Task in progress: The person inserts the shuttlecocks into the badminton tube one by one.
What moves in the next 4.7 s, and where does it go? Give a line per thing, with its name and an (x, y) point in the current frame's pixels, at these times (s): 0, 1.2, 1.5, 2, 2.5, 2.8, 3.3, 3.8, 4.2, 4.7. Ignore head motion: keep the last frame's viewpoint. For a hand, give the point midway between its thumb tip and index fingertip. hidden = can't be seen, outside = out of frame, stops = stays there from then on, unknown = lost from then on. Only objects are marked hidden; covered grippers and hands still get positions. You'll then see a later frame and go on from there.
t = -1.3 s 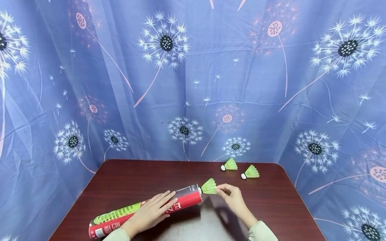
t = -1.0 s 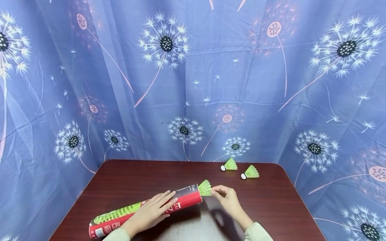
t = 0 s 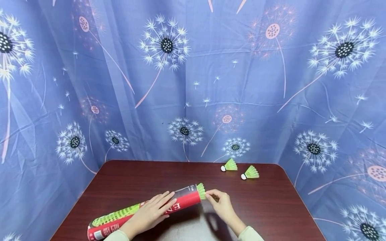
yellow-green shuttlecock: (250, 173) (250, 173) (250, 173) (250, 173) (250, 173) (250, 172) (248, 176) (247, 179) (241, 178) (227, 182)
right hand: (207, 196) (201, 199) (207, 195) (238, 178) (259, 173) (260, 175) (257, 182) (257, 183) (250, 183) (237, 187)

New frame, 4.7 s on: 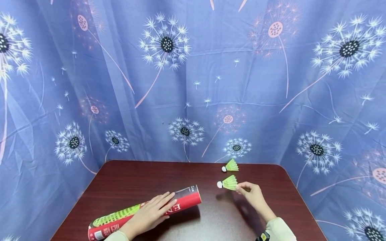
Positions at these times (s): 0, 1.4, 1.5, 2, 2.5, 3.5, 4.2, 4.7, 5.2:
yellow-green shuttlecock: (229, 183) (204, 191) (203, 190) (203, 193) (202, 193) (200, 193) (200, 194) hidden hidden
right hand: (238, 188) (211, 197) (211, 195) (209, 196) (208, 199) (204, 199) (206, 200) (225, 184) (240, 171)

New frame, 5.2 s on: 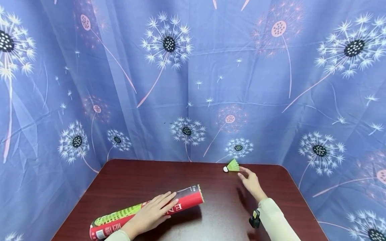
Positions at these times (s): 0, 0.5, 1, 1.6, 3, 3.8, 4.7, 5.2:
yellow-green shuttlecock: (232, 167) (232, 167) (231, 167) (230, 171) (229, 179) (215, 185) (204, 193) (202, 193)
right hand: (241, 171) (242, 167) (239, 171) (235, 175) (238, 181) (226, 188) (211, 195) (209, 195)

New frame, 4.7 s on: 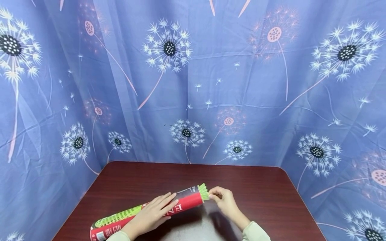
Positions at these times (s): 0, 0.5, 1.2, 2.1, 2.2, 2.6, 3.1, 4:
red badminton tube: (147, 214) (144, 215) (145, 215) (144, 214) (144, 214) (143, 210) (139, 204) (136, 204)
left hand: (177, 210) (176, 210) (176, 211) (175, 210) (176, 210) (174, 204) (168, 195) (166, 194)
right hand: (210, 196) (209, 195) (204, 196) (201, 199) (203, 199) (220, 196) (227, 203) (228, 206)

